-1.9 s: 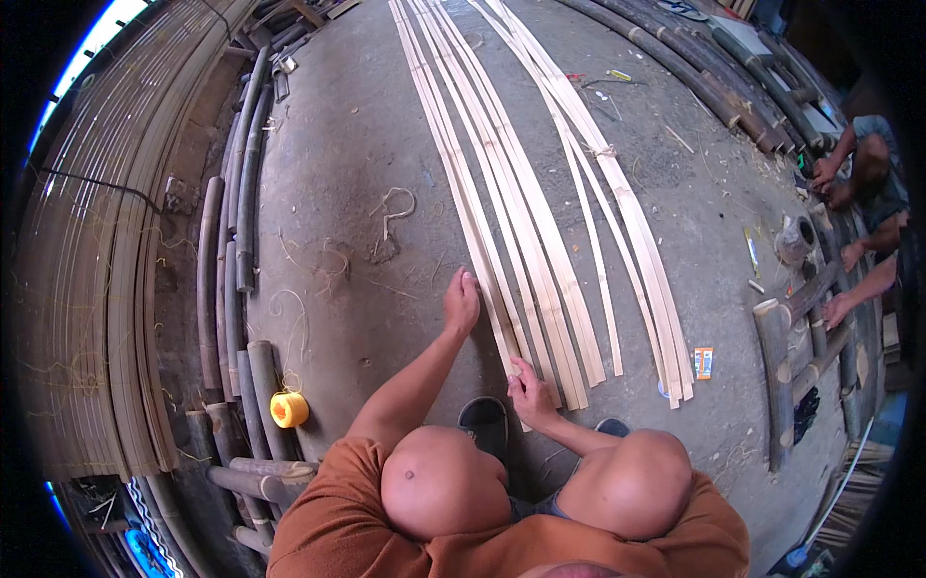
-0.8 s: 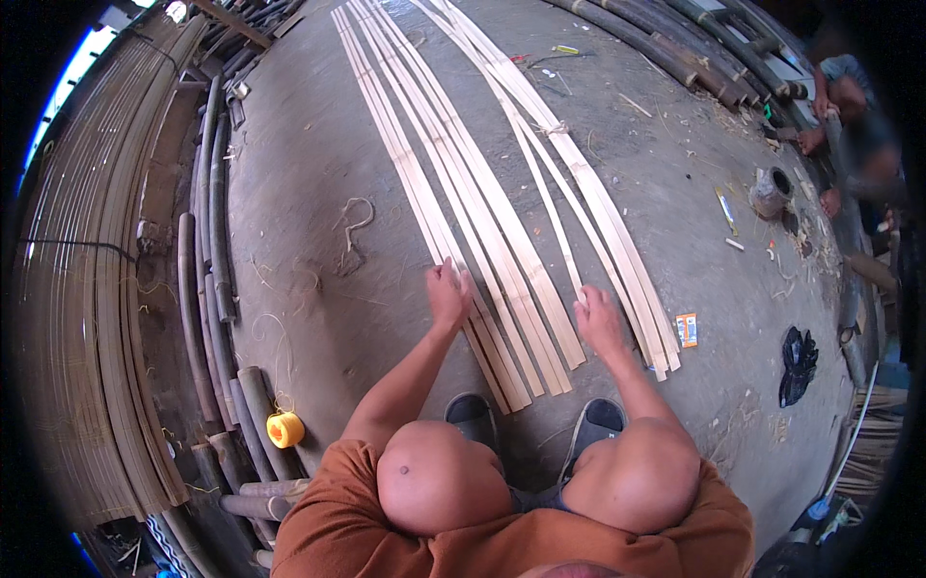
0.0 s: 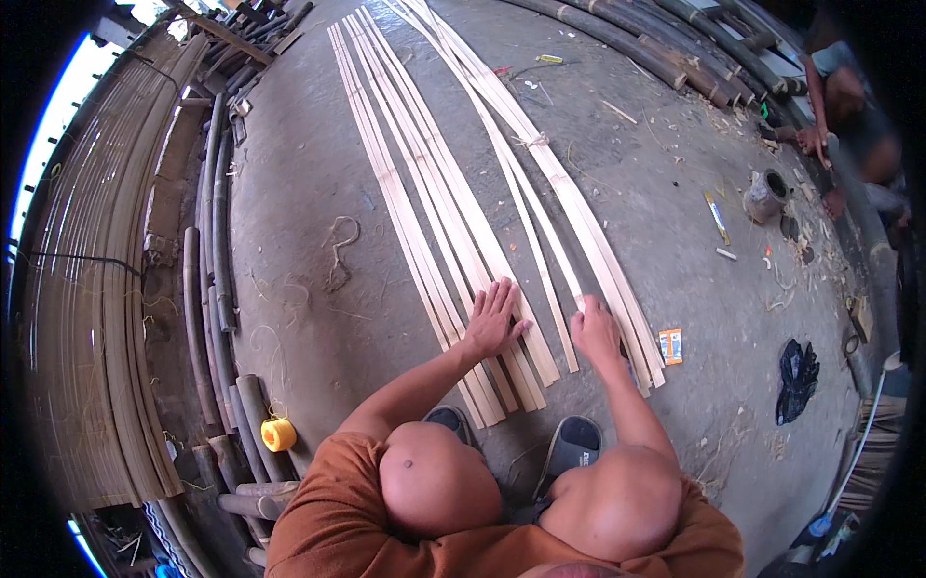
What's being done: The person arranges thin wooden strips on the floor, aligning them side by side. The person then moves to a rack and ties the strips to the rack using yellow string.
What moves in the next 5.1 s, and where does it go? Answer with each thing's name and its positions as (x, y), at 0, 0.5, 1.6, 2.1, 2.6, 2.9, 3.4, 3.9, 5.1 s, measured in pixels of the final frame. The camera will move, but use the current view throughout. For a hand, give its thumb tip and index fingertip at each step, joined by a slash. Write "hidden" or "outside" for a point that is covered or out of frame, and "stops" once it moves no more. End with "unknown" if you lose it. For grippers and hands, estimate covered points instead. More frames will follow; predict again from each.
thin pale bamboo strip: (524, 185) (479, 193) (482, 197) hidden hidden hidden hidden hidden hidden
thin pale bamboo strip: (514, 188) (514, 188) (516, 189) (503, 185) (483, 191) (471, 193) (449, 197) (446, 201) (419, 201)
right hand: (581, 311)/(587, 302) (535, 295)/(539, 282) (556, 306)/(569, 295) (548, 301)/(553, 284) (543, 302)/(545, 285) (527, 319)/(529, 298) (519, 332)/(520, 317) (522, 339)/(524, 322) (493, 360)/(496, 339)

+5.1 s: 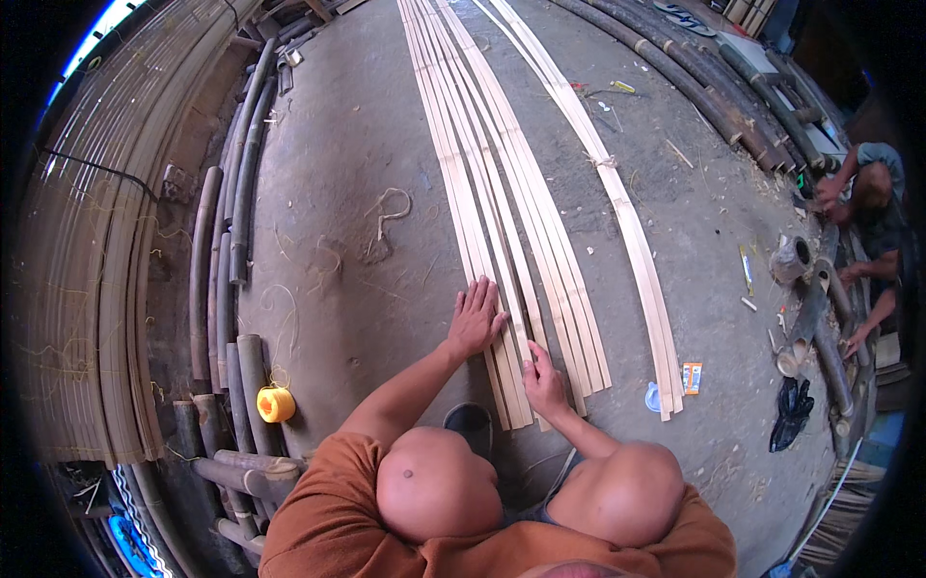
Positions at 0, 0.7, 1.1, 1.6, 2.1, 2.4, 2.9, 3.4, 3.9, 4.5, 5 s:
thin pale bamboo strip: (496, 191) (450, 195) (442, 202) (442, 195) stops
thin pale bamboo strip: hidden hidden hidden hidden hidden hidden hidden hidden (547, 193) (550, 195) (507, 195)
left hand: (504, 314)/(491, 282) (450, 276)/(451, 269) (458, 284)/(455, 270) (459, 274)/(458, 270) (493, 302)/(481, 278) (505, 333)/(494, 302) (509, 336)/(499, 305) (509, 336)/(502, 305) stops
right hand: (529, 363)/(534, 344) (498, 373)/(501, 350) (485, 381)/(488, 356) (507, 379)/(507, 363) (524, 377)/(531, 358) (524, 366)/(532, 340) (529, 367)/(534, 345) (560, 360)/(568, 345) (559, 359)/(566, 340) (572, 350)/(582, 337) (546, 359)/(553, 342)

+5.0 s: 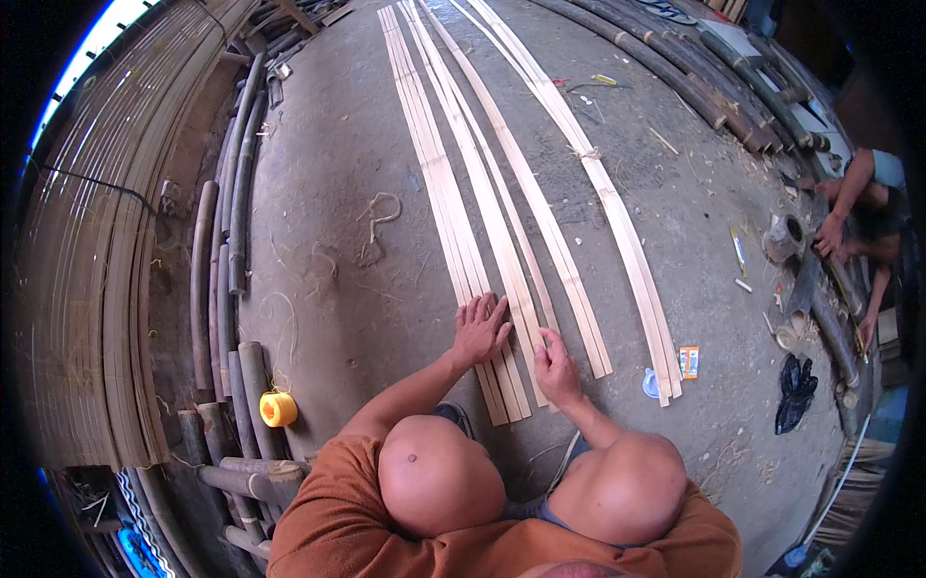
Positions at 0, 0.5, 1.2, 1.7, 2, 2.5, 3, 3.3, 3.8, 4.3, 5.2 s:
thin pale bamboo strip: (492, 191) (471, 193) (465, 190) (465, 190) hidden hidden hidden hidden hidden hidden hidden
thin pale bamboo strip: (528, 188) (528, 188) (528, 188) (496, 189) (476, 192) (475, 195) (471, 189) (471, 189) hidden hidden hidden
thin pale bamboo strip: (537, 188) (537, 188) (537, 188) (537, 188) (537, 188) (537, 188) (535, 184) (523, 187) (483, 196) stops
left hand: (508, 327)/(501, 298) (502, 331)/(491, 301) (505, 331)/(501, 303) (519, 328)/(508, 296) (514, 330)/(503, 299) (510, 331)/(504, 300) (513, 327)/(509, 300) (527, 323)/(516, 293) (520, 326)/(508, 293) (517, 326)/(514, 296) (530, 336)/(515, 294)
right hand: (540, 350)/(546, 333) (520, 359)/(525, 342) (581, 338)/(592, 325) (543, 351)/(549, 333) (533, 354)/(537, 337) (528, 358)/(534, 339) (591, 325)/(604, 308) (565, 331)/(571, 314) (542, 348)/(543, 332) (539, 356)/(547, 341) (542, 343)/(547, 326)

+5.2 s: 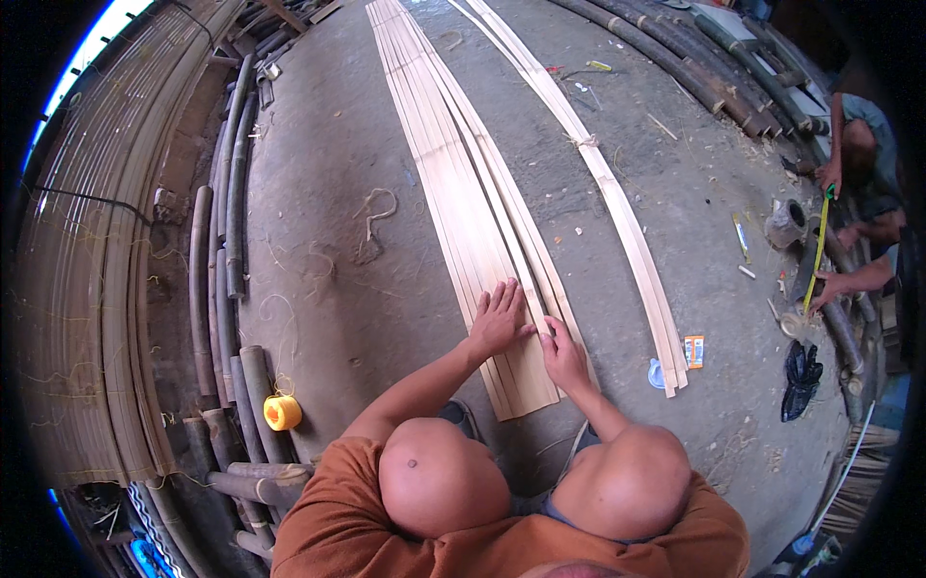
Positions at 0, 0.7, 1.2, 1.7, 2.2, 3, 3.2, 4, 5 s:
thin pale bamboo strip: (491, 188) (448, 189) (420, 196) stops
thin pale bamboo strip: hidden (503, 178) (503, 178) (503, 178) (506, 184) (491, 189) (488, 190) hidden hidden
thin pale bamboo strip: hidden (513, 182) (513, 182) (513, 182) (513, 182) (513, 182) (513, 182) (502, 188) (510, 209)
left hand: (533, 328)/(517, 287) (530, 324)/(521, 285) (444, 285)/(444, 279) (451, 299)/(442, 282) (458, 296)/(442, 279) (530, 327)/(517, 292) (530, 328)/(517, 292) (533, 329)/(530, 298) (530, 331)/(531, 308)
right hand: (546, 336)/(550, 318) (523, 363)/(526, 342) (482, 369)/(487, 353) (484, 393)/(484, 372) (560, 333)/(569, 322) (547, 338)/(552, 318) (545, 337)/(548, 318) (557, 334)/(562, 318) (554, 336)/(558, 318)

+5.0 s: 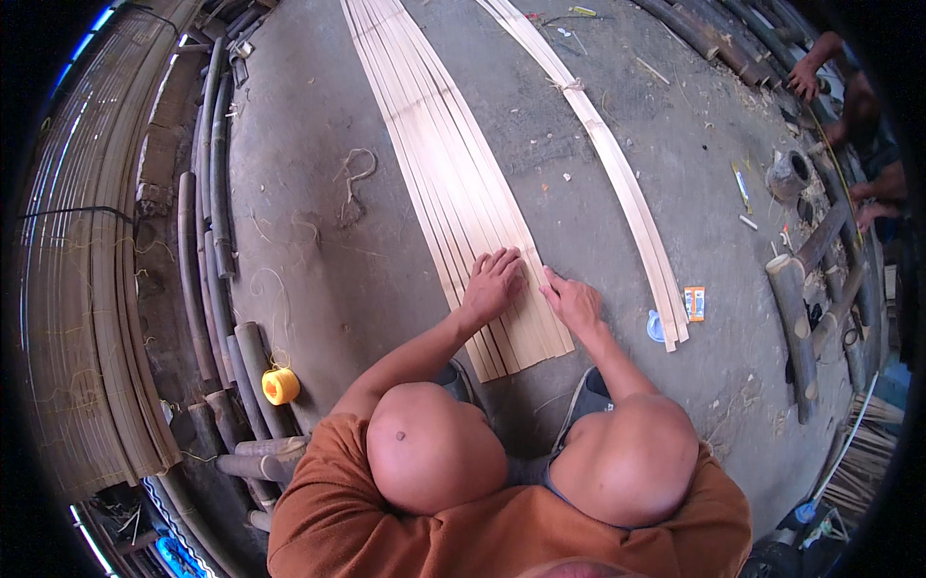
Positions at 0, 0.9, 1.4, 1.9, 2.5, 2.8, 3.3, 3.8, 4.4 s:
thin pale bamboo strip: hidden hidden hidden hidden (466, 149) (455, 151) (382, 188) (382, 176) (311, 183)
thin pale bamboo strip: (492, 159) (494, 151) (414, 159) (391, 176) (390, 171) stops
left hand: (520, 285)/(520, 260) (529, 296)/(526, 263) (442, 236)/(442, 223) (428, 254)/(419, 239) (429, 247)/(422, 231) (432, 243)/(420, 229) (425, 251)/(421, 237) (422, 246)/(411, 231) (336, 259)/(331, 254)
right hand: (546, 289)/(549, 270) (549, 281)/(552, 263) (486, 314)/(490, 294) (487, 317)/(488, 297) (540, 286)/(548, 270) (530, 281)/(537, 273) (450, 327)/(456, 328) (475, 329)/(479, 323) (456, 334)/(466, 312)

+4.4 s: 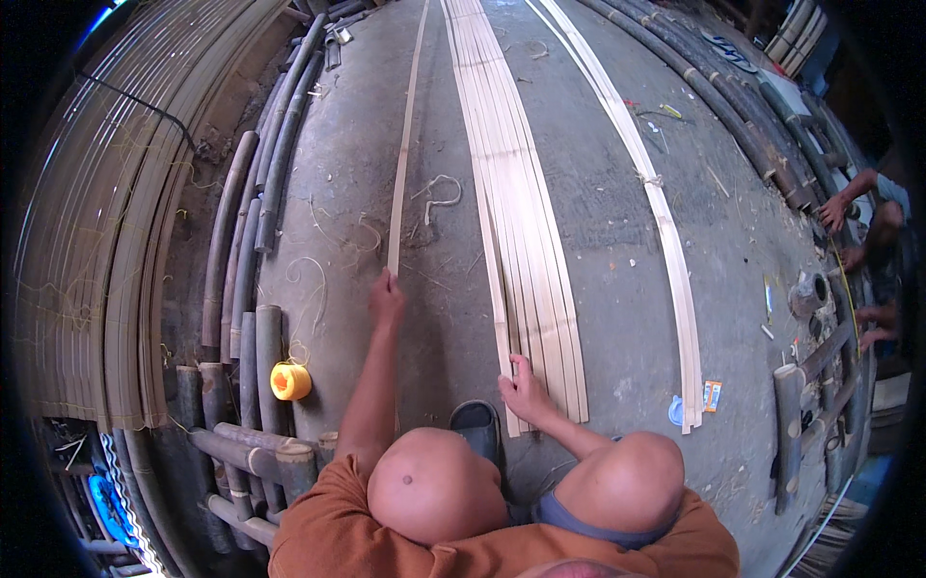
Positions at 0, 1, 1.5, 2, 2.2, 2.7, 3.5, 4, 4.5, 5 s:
thin pale bamboo strip: hidden hidden hidden hidden hidden hidden hidden hidden (501, 199) (478, 195)
thin pale bamboo strip: hidden hidden hidden (501, 202) (503, 200) (460, 173) (458, 193) (439, 196) (440, 203) (440, 203)
thin pale bamboo strip: (491, 207) (491, 207) (488, 207) (422, 184) (376, 204) (379, 198) stops
thin pale bamboo strip: (482, 202) (443, 209) stops
left hand: (393, 274)/(387, 267) (501, 304)/(489, 294) (506, 298)/(493, 290) (427, 236)/(423, 231) (363, 282)/(357, 279) (372, 292)/(362, 280) (509, 272)/(499, 253) (489, 271)/(478, 250) (524, 325)/(511, 317) (481, 268)/(478, 262)
right hand: (499, 380)/(511, 362) (513, 370)/(515, 366) (525, 375)/(526, 367) (521, 379)/(527, 361) (513, 372)/(516, 360) (521, 366)/(524, 343) (511, 378)/(517, 348) (493, 387)/(499, 358) (532, 374)/(536, 369) (536, 380)/(544, 367)

